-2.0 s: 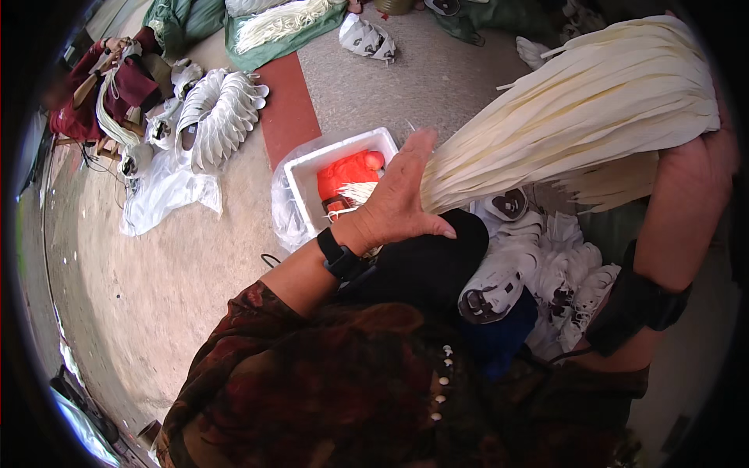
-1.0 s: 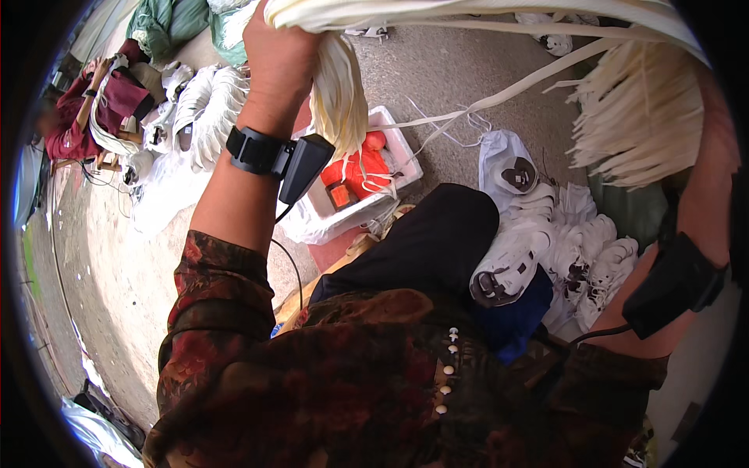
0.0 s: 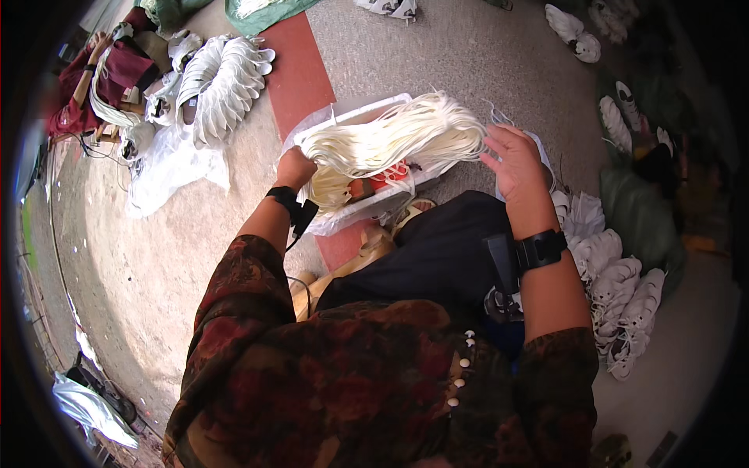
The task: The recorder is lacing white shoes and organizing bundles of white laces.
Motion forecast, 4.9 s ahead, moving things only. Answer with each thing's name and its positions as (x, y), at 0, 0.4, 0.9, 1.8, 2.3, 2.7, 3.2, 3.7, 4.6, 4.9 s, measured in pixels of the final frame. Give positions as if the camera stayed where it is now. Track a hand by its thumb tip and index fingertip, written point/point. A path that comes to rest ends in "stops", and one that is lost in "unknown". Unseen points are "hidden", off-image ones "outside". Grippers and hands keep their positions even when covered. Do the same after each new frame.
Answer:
bundle of cream-white laces: (386, 137) (396, 137) (386, 142) (417, 159) stops
single white shoelace: hidden hidden hidden hidden (503, 157) (607, 239) (470, 312) (565, 327) (530, 256) (492, 241)
left hand: (314, 160)/(306, 154) (370, 148)/(379, 129) (332, 150)/(333, 130) (400, 187)/(401, 181) (497, 163)/(495, 163) (611, 236)/(612, 225) (405, 221)/(411, 216) (544, 331)/(556, 320) outside outside
right hand: (491, 125)/(490, 121) (520, 185)/(517, 183) (515, 205)/(512, 200) (529, 291)/(530, 282) (527, 280)/(531, 266) (575, 257)/(579, 239) (518, 358)/(516, 358) (573, 342)/(562, 343) (538, 236)/(531, 237) (513, 232)/(512, 238)

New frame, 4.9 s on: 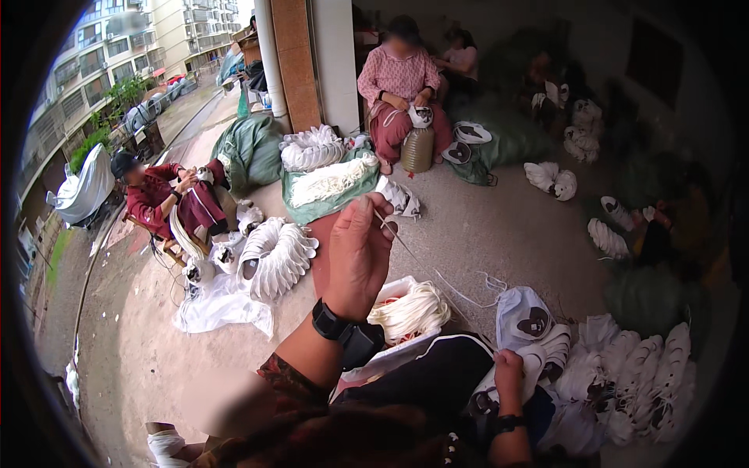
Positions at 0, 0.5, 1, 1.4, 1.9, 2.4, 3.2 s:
single white shoelace: (445, 338) (479, 326) (462, 339) (462, 338) (463, 339) (466, 337) (459, 332)
left hand: (361, 200)/(376, 198) (462, 293)/(468, 284) (506, 378)/(506, 375) (505, 370)/(503, 369) (510, 366)/(508, 364) (515, 374)/(518, 373) (521, 375)/(521, 369)
right hand: (496, 357)/(496, 362) (508, 374)/(524, 360) (511, 384)/(525, 381) (513, 377)/(518, 375) (512, 374)/(517, 375) (519, 383)/(524, 378) (523, 380)/(526, 380)

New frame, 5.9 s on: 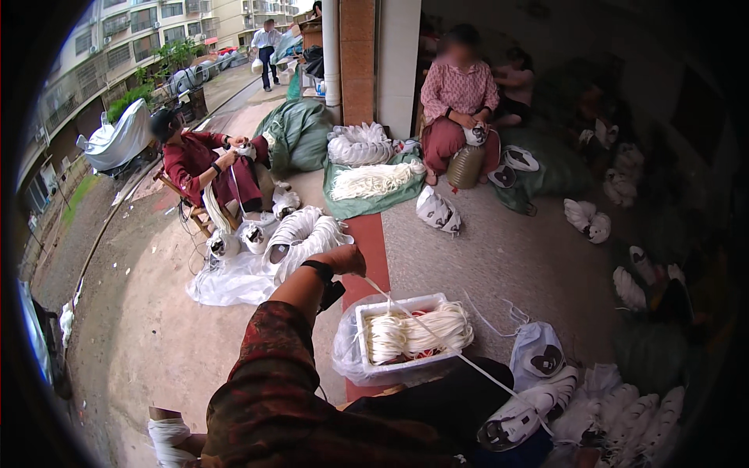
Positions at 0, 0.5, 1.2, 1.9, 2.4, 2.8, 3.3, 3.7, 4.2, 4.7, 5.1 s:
single white shoelace: (451, 349) (509, 388) (506, 392) (506, 391) (493, 370) (510, 391) (531, 417) (547, 437) (545, 440) (545, 440) (525, 402)
white shoe with dark lining: (517, 419) (517, 419) (517, 419) (517, 419) (529, 399) (530, 401) (525, 409) (525, 409) (528, 411) stops
left hand: (359, 275)/(360, 275) (325, 271)/(326, 272) (449, 350)/(444, 350) (479, 372)/(482, 368) (528, 416)/(532, 413) (529, 417)/(531, 413) (522, 424)/(528, 421) (514, 416)/(527, 413) (509, 421)/(517, 420) (521, 415)/(519, 413) (489, 394)/(492, 397)

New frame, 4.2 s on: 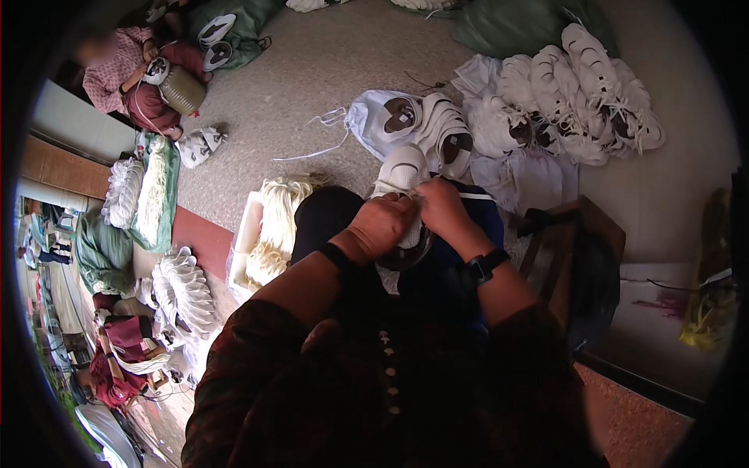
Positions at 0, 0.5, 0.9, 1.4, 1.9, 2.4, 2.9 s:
single white shoelace: (468, 195) (469, 194) (386, 195) (385, 209) (453, 196) stops
left hand: (403, 222)/(409, 212) (408, 202)/(405, 202) (338, 234)/(346, 231) (359, 200)/(359, 200) (384, 184)/(380, 182) (386, 188)/(379, 186) (384, 196)/(380, 194)
right hand: (424, 198)/(421, 195) (421, 197)/(420, 195) (401, 200)/(403, 201) (398, 201)/(396, 186) (393, 205)/(393, 188) (402, 197)/(397, 187) (395, 195)/(394, 193)

